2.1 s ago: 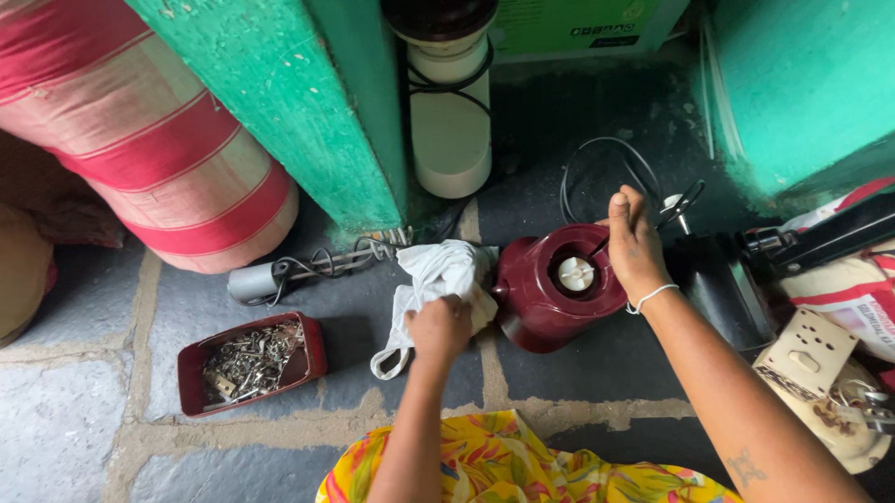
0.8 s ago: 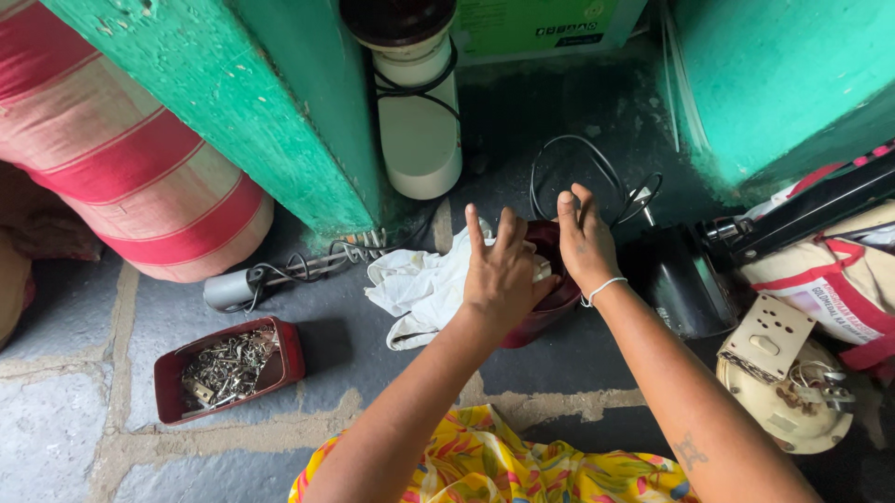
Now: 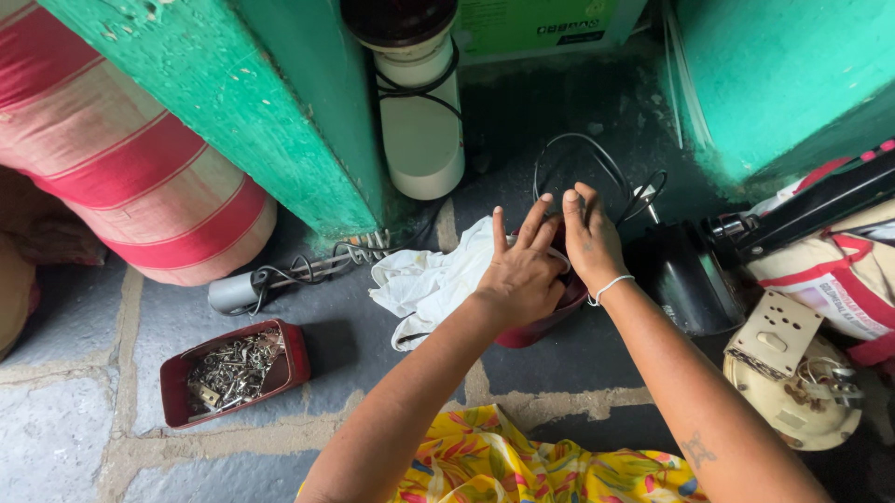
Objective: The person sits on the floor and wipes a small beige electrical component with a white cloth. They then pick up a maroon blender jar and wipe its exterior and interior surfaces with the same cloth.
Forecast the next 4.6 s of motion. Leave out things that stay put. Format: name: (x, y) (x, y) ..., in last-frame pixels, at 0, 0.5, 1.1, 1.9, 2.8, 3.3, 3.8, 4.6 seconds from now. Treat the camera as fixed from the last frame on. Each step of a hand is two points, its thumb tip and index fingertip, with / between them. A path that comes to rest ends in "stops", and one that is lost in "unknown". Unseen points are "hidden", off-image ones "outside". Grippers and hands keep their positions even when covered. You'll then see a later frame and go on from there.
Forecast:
white cloth: (431, 285) (438, 284) (436, 281) (434, 274) (442, 266) (437, 268) (438, 274) (450, 278)
maroon blender base: (548, 291) (548, 281) (551, 285) (548, 287) (534, 284) (535, 280) (557, 285) (557, 272)
left hand: (557, 286)/(557, 278) (591, 282)/(564, 260) (591, 333)/(553, 286) (564, 298)/(543, 286) (453, 288)/(450, 290) (428, 277)/(439, 279) (551, 284)/(526, 262) (588, 314)/(540, 288)

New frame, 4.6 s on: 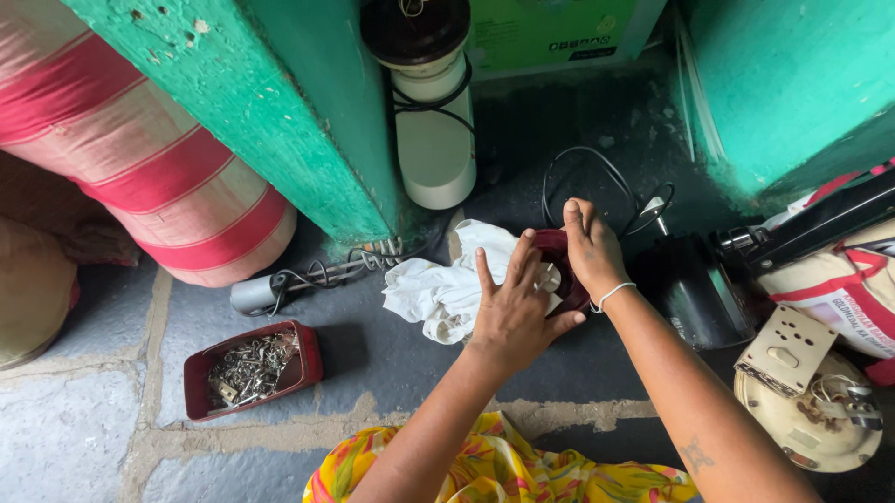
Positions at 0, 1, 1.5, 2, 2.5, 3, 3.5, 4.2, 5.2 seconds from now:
maroon blender base: (557, 279) (559, 289) (544, 293) (554, 287) (551, 292) (551, 295) (553, 297) (537, 291) (546, 284)
left hand: (584, 320)/(539, 295) (577, 348)/(526, 300) (548, 330)/(495, 268) (595, 366)/(558, 299) (592, 344)/(552, 286) (585, 306)/(526, 262) (547, 260)/(538, 243) (469, 339)/(449, 321) (497, 267)/(498, 249)

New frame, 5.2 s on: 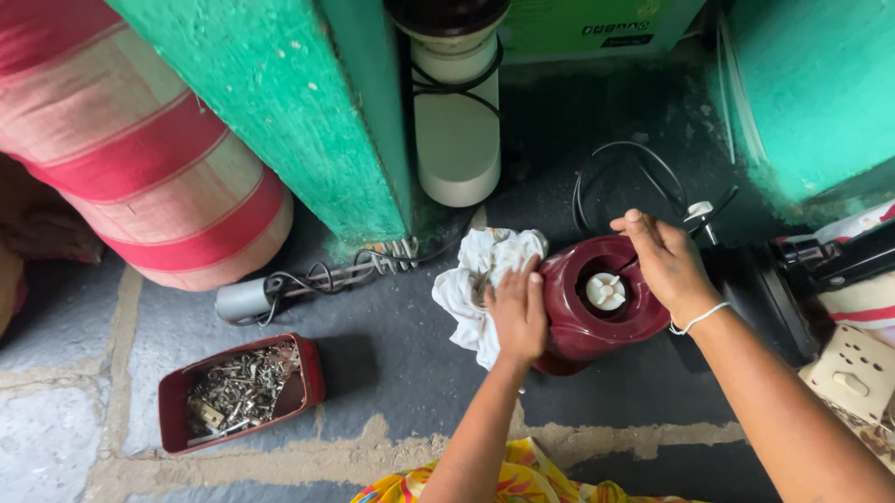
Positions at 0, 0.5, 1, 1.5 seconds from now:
white cloth: (478, 286) (518, 299) (493, 302) (486, 305)
left hand: (534, 280)/(532, 259) (546, 286)/(551, 273) (546, 292)/(550, 284) (533, 281)/(527, 271)

